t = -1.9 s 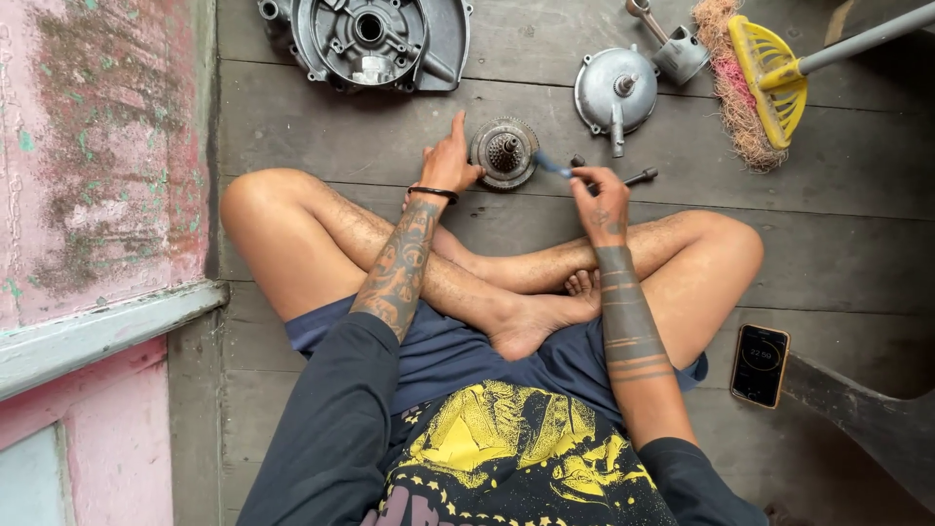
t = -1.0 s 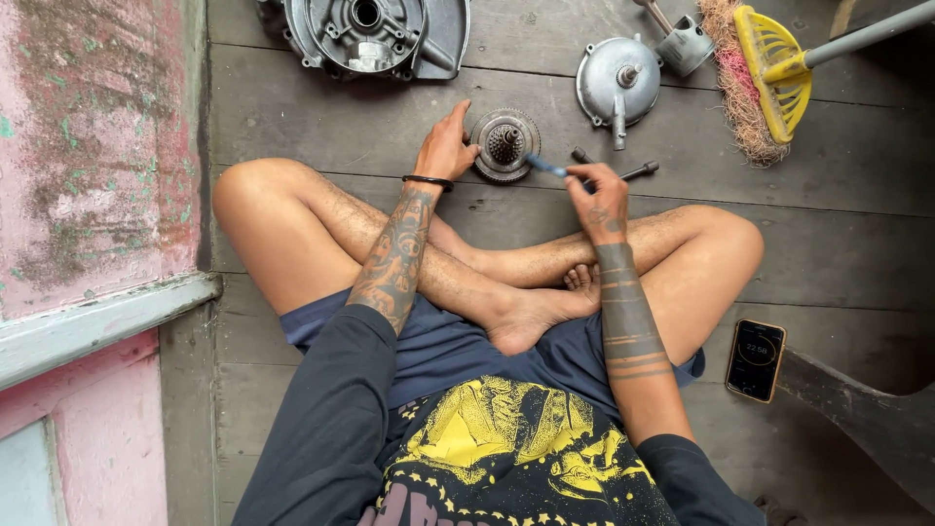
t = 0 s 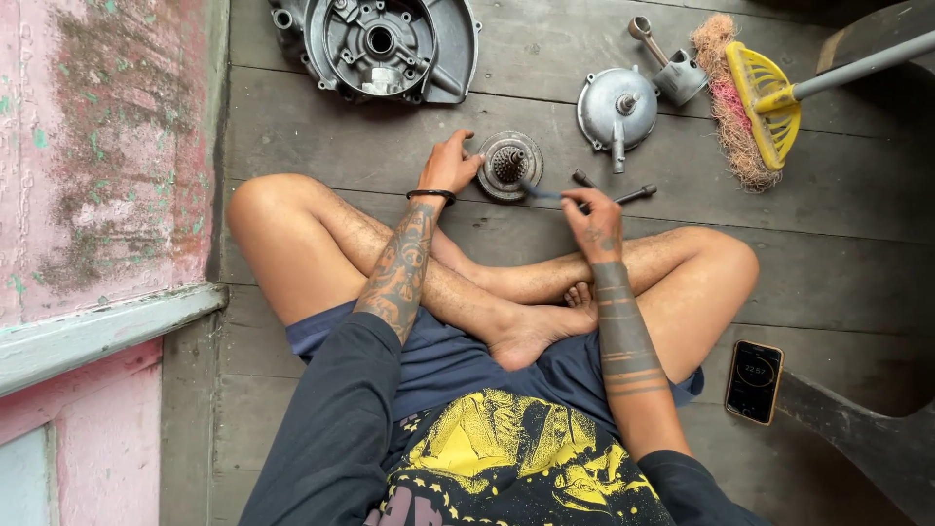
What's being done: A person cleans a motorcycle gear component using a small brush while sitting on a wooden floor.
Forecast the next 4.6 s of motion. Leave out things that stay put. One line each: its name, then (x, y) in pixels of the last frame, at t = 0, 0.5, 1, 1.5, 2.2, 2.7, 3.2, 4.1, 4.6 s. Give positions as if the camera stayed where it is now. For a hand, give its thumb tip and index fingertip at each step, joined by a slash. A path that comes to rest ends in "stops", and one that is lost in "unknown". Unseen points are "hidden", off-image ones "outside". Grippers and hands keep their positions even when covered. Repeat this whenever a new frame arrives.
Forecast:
small blue brush: (554, 196) (554, 198) (595, 168) (580, 177) (620, 163) (535, 196) (553, 195) (561, 185) (555, 192)
right hand: (567, 202)/(562, 195) (564, 203)/(566, 201) (582, 189)/(588, 200) (581, 192)/(591, 202) (621, 194)/(624, 196) (556, 196)/(558, 217) (566, 203)/(570, 201) (574, 193)/(577, 190) (566, 197)/(571, 192)

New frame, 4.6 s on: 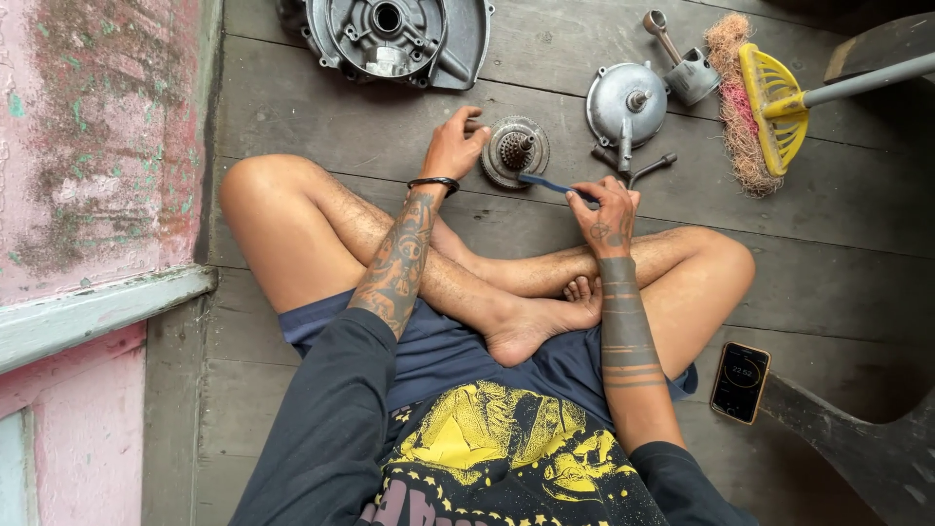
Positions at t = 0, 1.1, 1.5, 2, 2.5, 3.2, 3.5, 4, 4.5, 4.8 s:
left hand: (486, 130)/(479, 115) (486, 136)/(470, 117) (482, 146)/(470, 136) (485, 136)/(470, 121) (493, 139)/(475, 113) (488, 136)/(471, 121) (497, 133)/(477, 111) (498, 131)/(478, 115) (488, 127)/(475, 111) (485, 134)/(478, 118)

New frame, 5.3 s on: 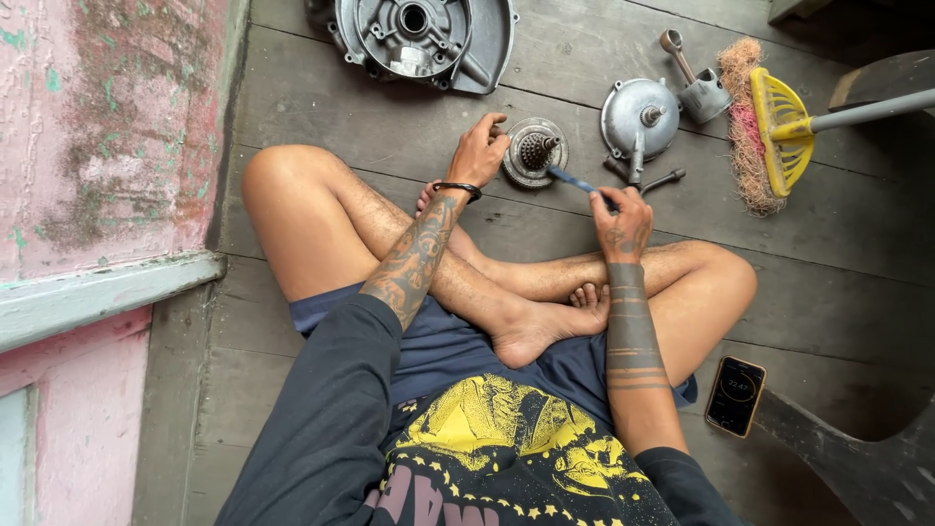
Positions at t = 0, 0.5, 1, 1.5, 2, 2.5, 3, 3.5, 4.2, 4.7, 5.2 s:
small blue brush: (580, 183) (585, 183) (583, 183) (581, 184) (575, 187) (571, 188) (593, 171) (556, 169) (554, 160) (568, 194) (582, 188)
left hand: (504, 141)/(504, 119) (510, 136)/(502, 121) (513, 137)/(504, 124) (514, 129)/(502, 121) (516, 130)/(501, 121) (521, 130)/(501, 117) (517, 144)/(508, 135) (519, 178)/(521, 114) (527, 185)/(513, 119) (524, 182)/(512, 116) (525, 163)/(507, 130)
right hand: (594, 195)/(599, 193) (599, 194)/(604, 192) (596, 194)/(601, 193) (594, 194)/(598, 192) (589, 196)/(592, 194) (585, 196)/(588, 194) (608, 191)/(603, 187) (561, 209)/(566, 179) (555, 193)/(562, 166) (574, 223)/(576, 202) (584, 216)/(589, 191)

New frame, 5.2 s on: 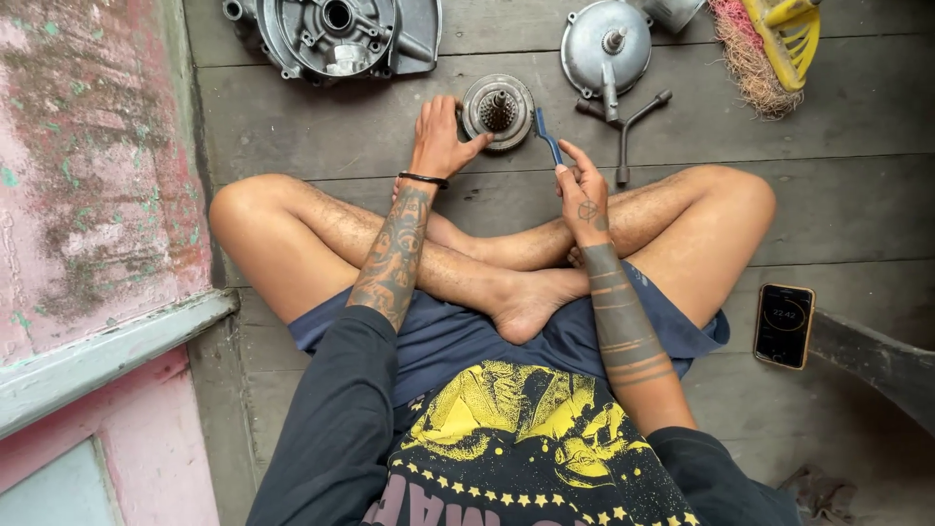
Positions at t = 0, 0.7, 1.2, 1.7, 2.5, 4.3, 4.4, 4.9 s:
metal gear assembly with shaft: (498, 113) (501, 112) (490, 113) (489, 117) (496, 122) (516, 95) stops
small blue brush: (551, 142) (560, 141) (529, 144) (505, 131) (523, 137) hidden hidden (843, 268)
left hand: (490, 135)/(461, 109) (483, 149)/(469, 80) (486, 156)/(466, 76) (484, 159)/(465, 79) (490, 160)/(460, 91) (463, 193)/(451, 200) (465, 197)/(452, 203) (525, 227)/(506, 218)
right hand: (562, 170)/(560, 143) (569, 169)/(568, 142) (537, 177)/(538, 142) (516, 166)/(513, 134) (530, 167)/(530, 136) unknown

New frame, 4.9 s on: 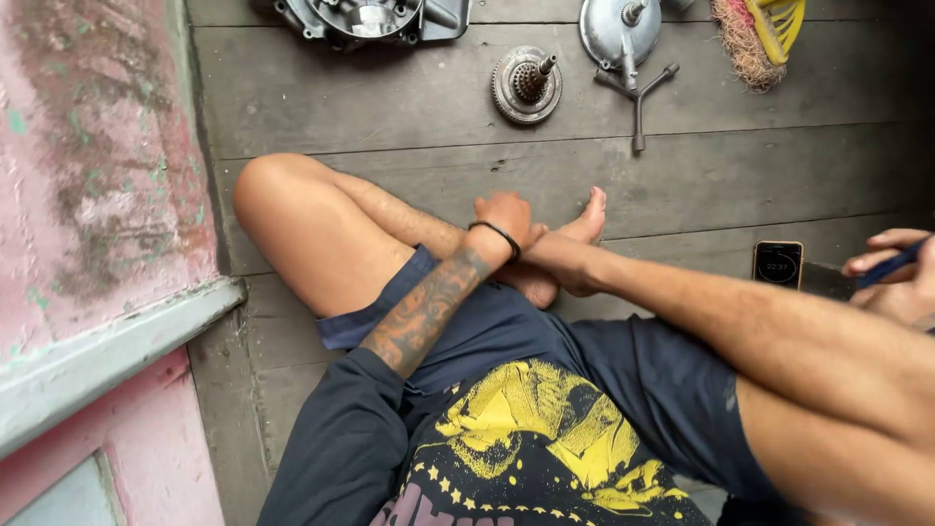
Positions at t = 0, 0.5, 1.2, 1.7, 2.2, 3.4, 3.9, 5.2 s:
metal gear assembly with shaft: (526, 85) (526, 85) (512, 89) (513, 86) (513, 81) (517, 99) (516, 105) (522, 106)
small blue brush: (887, 267) (668, 114) (612, 83) (553, 59) (538, 55) (546, 81) (565, 118) (653, 86)
left hand: (540, 226)/(516, 217) (538, 150)/(528, 144) (485, 97)/(482, 68) (484, 71)/(487, 55) (482, 57)/(488, 26) (491, 85)/(487, 74) (493, 129)/(472, 127) (508, 147)/(524, 53)
right hand: (492, 238)/(482, 248) (684, 141)/(680, 121) (624, 100)/(620, 85) (570, 71)/(565, 55) (556, 57)/(546, 47) (561, 101)/(552, 81) (589, 140)/(578, 123) (659, 111)/(658, 101)

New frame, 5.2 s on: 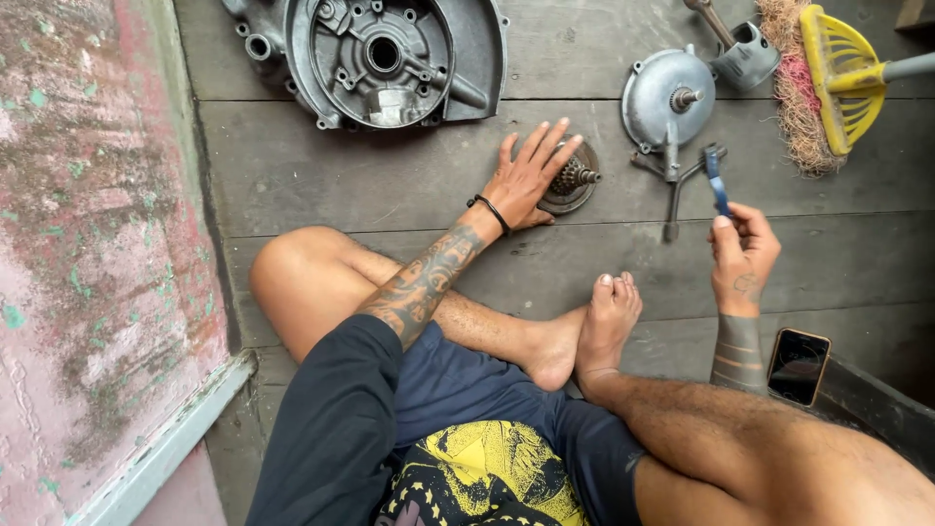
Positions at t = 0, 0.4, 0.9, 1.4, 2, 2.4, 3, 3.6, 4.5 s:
metal gear assembly with shaft: (565, 177) (565, 180) (571, 171) (564, 164) (558, 174) (555, 183) (570, 198) (576, 203) (574, 183)
small blue brush: (719, 188) (646, 220) (658, 220) (649, 223) (650, 221) (644, 217) (619, 178) (601, 179) (605, 185)
left hand: (546, 220)/(575, 134) (581, 198)/(581, 167) (561, 154)/(553, 143) (535, 165)/(526, 164) (544, 202)/(532, 198) (557, 215)/(543, 205) (577, 235)/(558, 229) (510, 231)/(516, 203) (581, 224)/(582, 132)
right hand: (720, 220)/(721, 206) (655, 246)/(655, 233) (666, 247)/(663, 235) (658, 254)/(655, 240) (656, 249)/(654, 235) (653, 243)/(651, 230) (612, 205)/(625, 202) (594, 213)/(617, 195) (625, 207)/(607, 211)

